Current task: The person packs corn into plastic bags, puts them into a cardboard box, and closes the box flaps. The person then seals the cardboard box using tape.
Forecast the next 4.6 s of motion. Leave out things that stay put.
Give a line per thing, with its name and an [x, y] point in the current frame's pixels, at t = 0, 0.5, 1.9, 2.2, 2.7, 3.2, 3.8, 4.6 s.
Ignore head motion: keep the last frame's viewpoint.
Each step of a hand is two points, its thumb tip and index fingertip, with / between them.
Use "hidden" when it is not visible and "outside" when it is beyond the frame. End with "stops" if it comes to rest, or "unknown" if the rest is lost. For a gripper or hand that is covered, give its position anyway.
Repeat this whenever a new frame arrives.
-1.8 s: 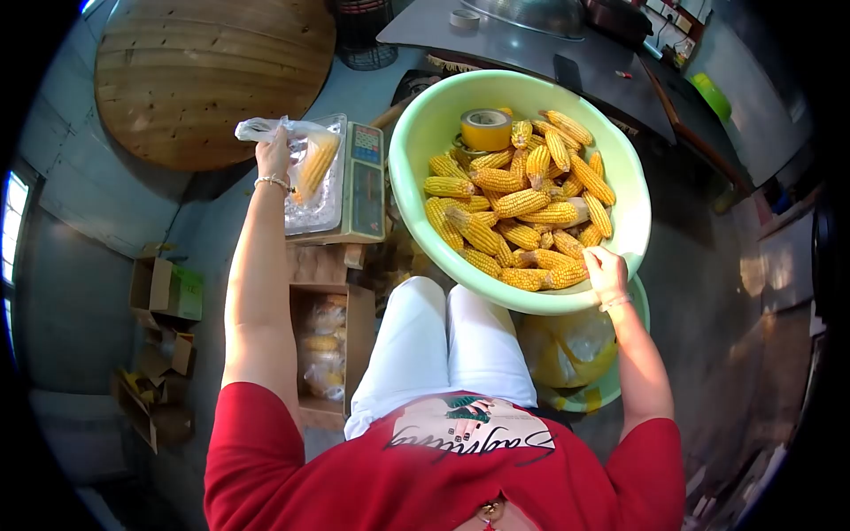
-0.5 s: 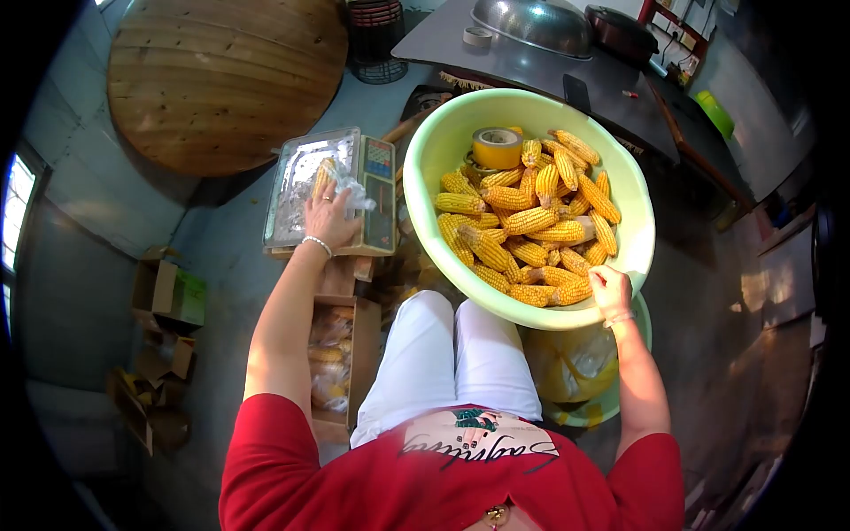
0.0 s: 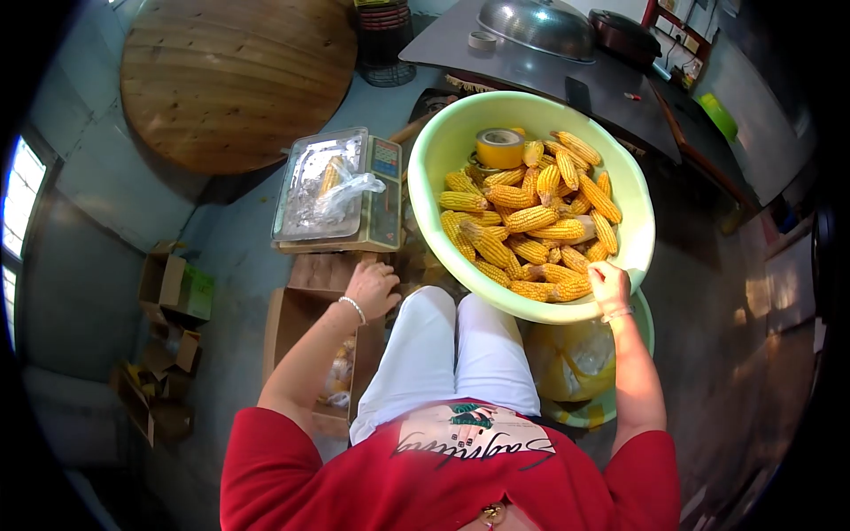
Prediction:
clear plastic bag with a corn cob: [337, 183] [337, 183] [337, 183] [338, 179] [338, 174] [347, 161] [392, 167] [539, 270]
left hand: [396, 297]/[395, 283] [377, 358]/[371, 350] [342, 263]/[337, 254] [341, 203]/[311, 170] [360, 197]/[358, 166] [349, 167]/[347, 165] [412, 87]/[414, 87] [552, 238]/[553, 246]

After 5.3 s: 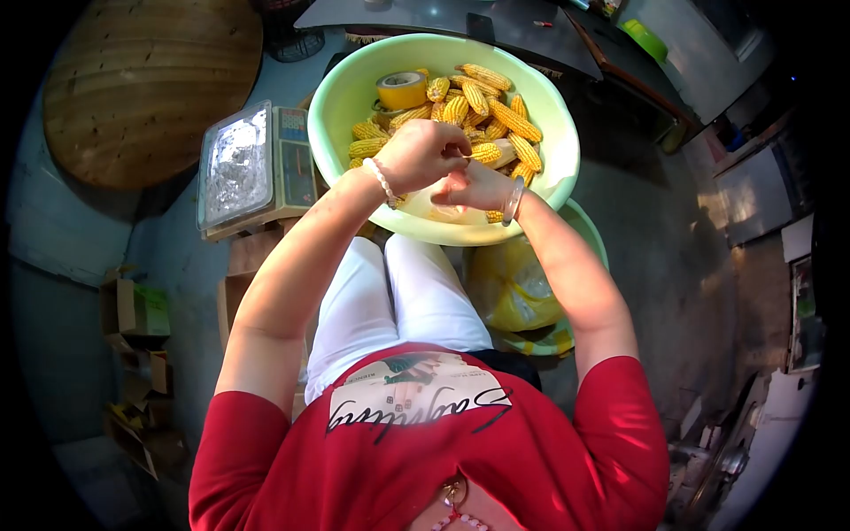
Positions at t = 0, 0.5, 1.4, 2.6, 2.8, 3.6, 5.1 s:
clear plastic bag with a corn cob: [438, 203] [432, 207] [435, 198] [434, 187] [408, 164] [232, 287] [282, 312]
left hand: [460, 163]/[461, 146] [438, 185]/[448, 166] [402, 178]/[400, 175] [434, 159]/[429, 161] [402, 132]/[397, 136] [205, 269]/[208, 270] [277, 319]/[274, 318]
right hand: [441, 191]/[449, 197] [449, 178]/[443, 183] [464, 183]/[458, 182] [471, 196]/[469, 187] [472, 195]/[470, 176] [473, 196]/[468, 192] [480, 204]/[478, 202]

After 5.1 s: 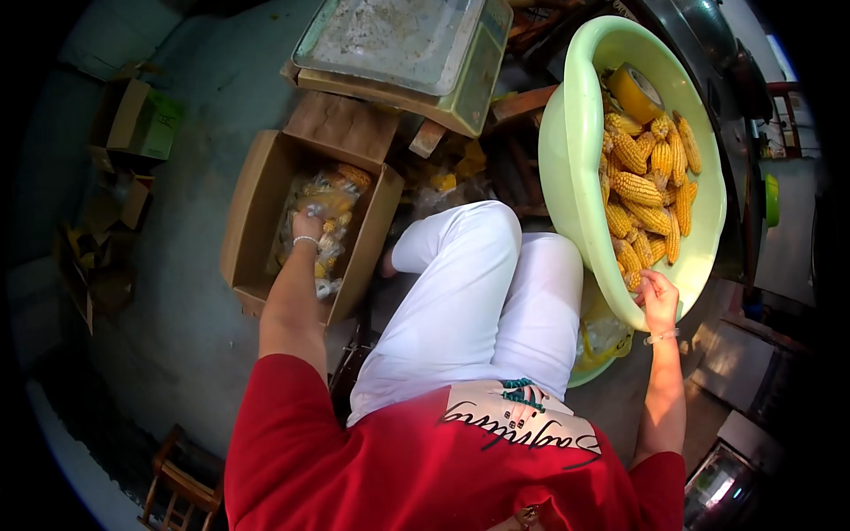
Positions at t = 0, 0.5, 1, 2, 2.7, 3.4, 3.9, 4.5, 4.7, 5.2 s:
clear plastic bag with a corn cob: [325, 203] [326, 205] [322, 212] [368, 227] stops
clear plastic bag: hidden hidden hidden hidden hidden hidden hidden [585, 334] [595, 342] [661, 374]
left hand: [320, 214]/[315, 209] [308, 223]/[307, 220] [322, 271]/[317, 255] [587, 212]/[590, 202] [656, 271]/[652, 263] [655, 274]/[653, 266] [655, 275]/[652, 267] [656, 277]/[653, 270] [654, 274]/[652, 265] [667, 306]/[662, 284]
right hand: [643, 280]/[640, 273] [641, 280]/[639, 273] [642, 280]/[639, 273] [666, 283]/[664, 280] [682, 342]/[684, 338] [584, 354]/[582, 343] [579, 346]/[574, 333] [588, 333]/[588, 325] [607, 342]/[607, 335] [688, 363]/[687, 356]

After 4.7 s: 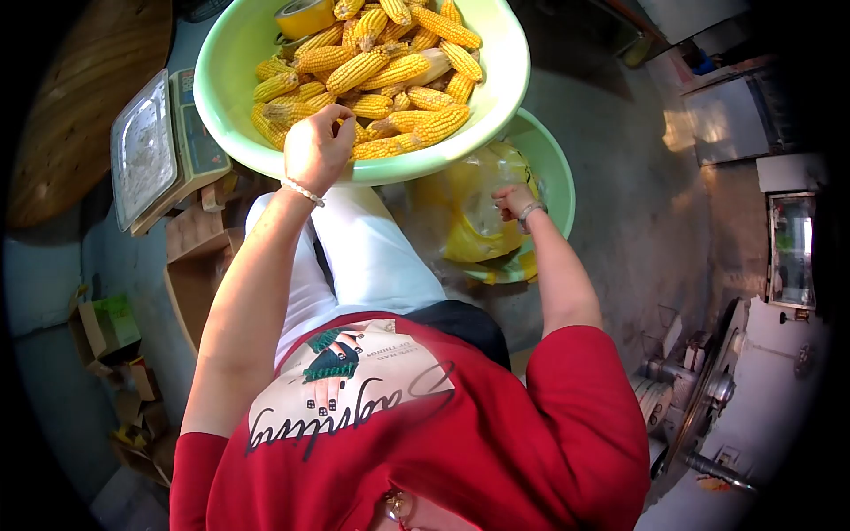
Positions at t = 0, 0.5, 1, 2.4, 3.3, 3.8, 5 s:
clear plastic bag: [486, 212] [493, 185] [372, 140] [374, 122] [404, 104] [397, 111] [365, 130]
yellow corn cob: [287, 115] [287, 115] [287, 115] [287, 115] [287, 115] [287, 115] [349, 105]
left hand: [349, 121]/[347, 116] [369, 129]/[359, 119] [338, 139]/[353, 137] [333, 141]/[330, 126] [378, 133]/[368, 130] [378, 134]/[366, 125] [342, 94]/[348, 105]
right hand: [498, 202]/[492, 196] [518, 141]/[508, 136] [427, 105]/[408, 97] [396, 142]/[361, 90] [414, 48]/[407, 45] [396, 86]/[406, 72] [388, 132]/[355, 104]

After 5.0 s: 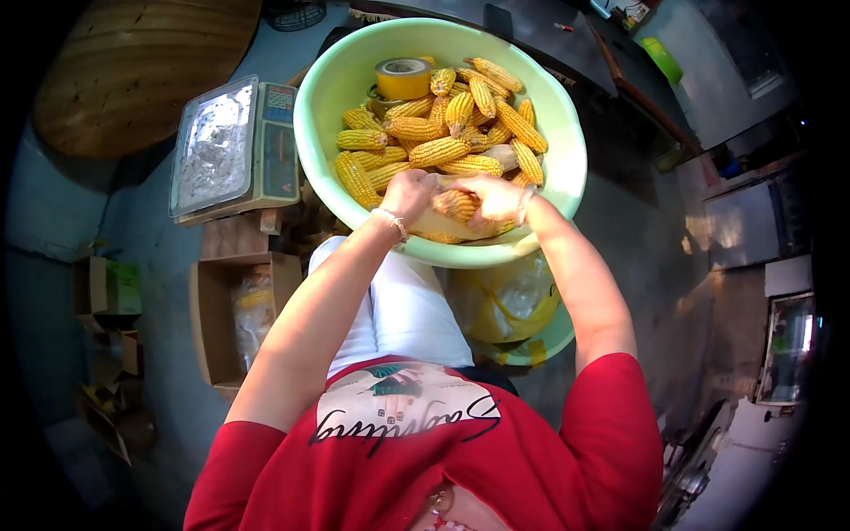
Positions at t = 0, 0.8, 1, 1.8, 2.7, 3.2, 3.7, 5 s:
clear plastic bag: [449, 218] [459, 201] [459, 197] [460, 198] [458, 227] [449, 218] [225, 127] [226, 146]
yellow corn cob: [457, 204] [458, 197] [457, 198] [457, 201] [454, 238] [445, 235] [225, 153] [215, 146]
left hand: [437, 179]/[437, 189] [431, 179]/[425, 182] [435, 180]/[423, 176] [422, 188]/[422, 174] [458, 196]/[456, 181] [450, 185]/[448, 188] [208, 54]/[224, 63] [258, 184]/[249, 149]
right hand: [469, 226]/[446, 192] [486, 174]/[496, 145] [485, 182]/[507, 150] [494, 178]/[496, 182] [477, 204]/[475, 204] [496, 198]/[494, 190] [497, 209]/[494, 207] [494, 212]/[491, 209]

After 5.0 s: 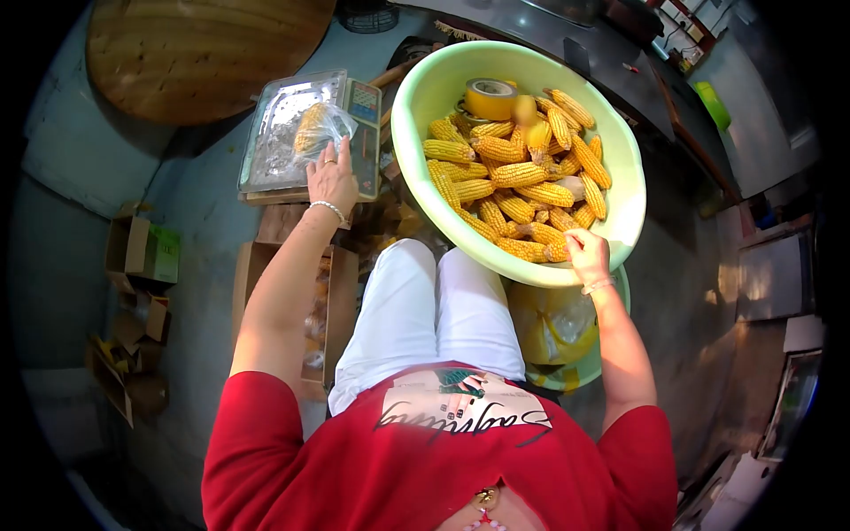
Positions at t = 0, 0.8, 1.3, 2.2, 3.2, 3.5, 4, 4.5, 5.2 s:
clear plastic bag: [321, 131] [322, 137] [322, 137] [322, 137] [325, 125] [329, 122] [318, 132] [433, 99] [538, 238]
yellow corn cob: [309, 129] [309, 131] [309, 131] [309, 131] [313, 119] [314, 117] [322, 136] [433, 102] [531, 247]
left hand: [346, 175]/[342, 139] [417, 266]/[416, 250] [416, 267]/[417, 259] [374, 226]/[362, 217] [344, 132]/[339, 120] [336, 127]/[335, 127] [304, 94]/[301, 87] [448, 50]/[456, 46] [544, 213]/[542, 209]
right hand: [567, 239]/[565, 235] [568, 238]/[565, 235] [568, 238]/[566, 234] [566, 238]/[564, 235] [566, 239]/[564, 236] [565, 238]/[564, 236] [566, 237]/[565, 236] [570, 237]/[568, 235] [539, 236]/[534, 214]

